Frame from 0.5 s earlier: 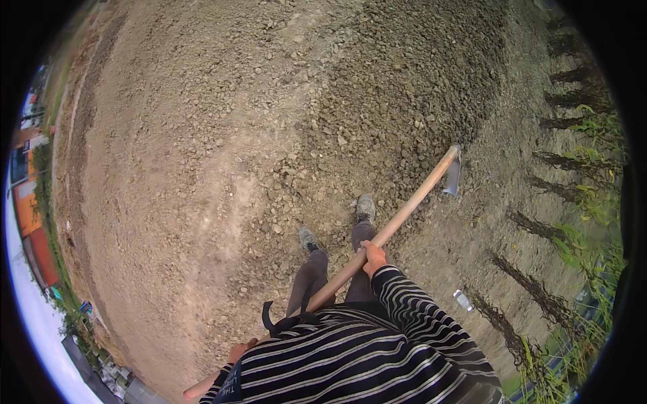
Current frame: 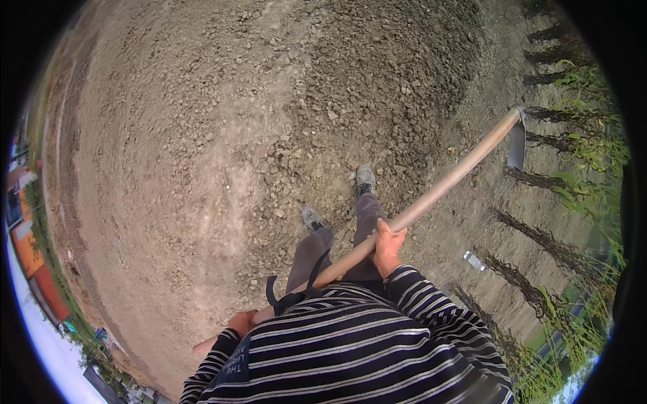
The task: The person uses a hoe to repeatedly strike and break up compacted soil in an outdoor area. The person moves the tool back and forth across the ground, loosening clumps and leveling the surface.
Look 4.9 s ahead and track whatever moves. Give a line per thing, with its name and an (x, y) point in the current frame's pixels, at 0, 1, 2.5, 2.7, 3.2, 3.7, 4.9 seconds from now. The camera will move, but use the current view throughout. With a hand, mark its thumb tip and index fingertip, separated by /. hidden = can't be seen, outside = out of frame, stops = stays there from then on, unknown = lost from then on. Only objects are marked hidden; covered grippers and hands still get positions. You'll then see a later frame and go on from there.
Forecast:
long wooden-handled hoe: (372, 243) (328, 250) (373, 235) (372, 239) (357, 240) (369, 233) (408, 147)
left hand: (261, 322)/(259, 314) (224, 349)/(219, 343) (290, 367)/(283, 365) (291, 367)/(285, 365) (274, 353)/(273, 347) (278, 335)/(272, 331) (384, 147)/(392, 155)
right hand: (381, 220)/(390, 222) (321, 242)/(322, 245) (378, 197)/(380, 200) (377, 204)/(380, 206) (353, 226)/(379, 219) (376, 205)/(380, 207) (413, 127)/(419, 120)

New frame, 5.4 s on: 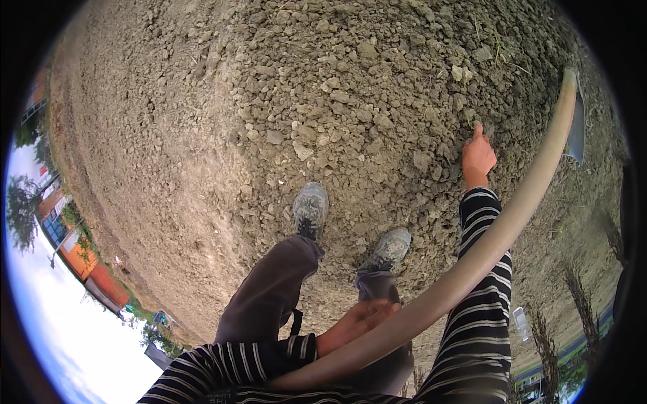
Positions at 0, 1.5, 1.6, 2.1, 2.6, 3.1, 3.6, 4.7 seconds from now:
long wooden-handled hoe: (440, 297) (415, 320) (417, 319) (430, 321) (367, 355) outside (317, 374) outside
handful of small stones: (479, 141) (493, 138) (495, 139) (497, 193) (532, 302) outside outside (475, 398)
left hand: (384, 313)/(396, 315) (398, 312)/(403, 319) (388, 308)/(397, 315) (401, 314)/(411, 313) (286, 378)/(298, 397) outside outside/(225, 390) outside
right hand: (474, 139)/(478, 126) (485, 138)/(498, 136) (486, 139)/(497, 135) (491, 194)/(490, 197) (541, 294)/(536, 307) outside outside (482, 396)/(478, 402)

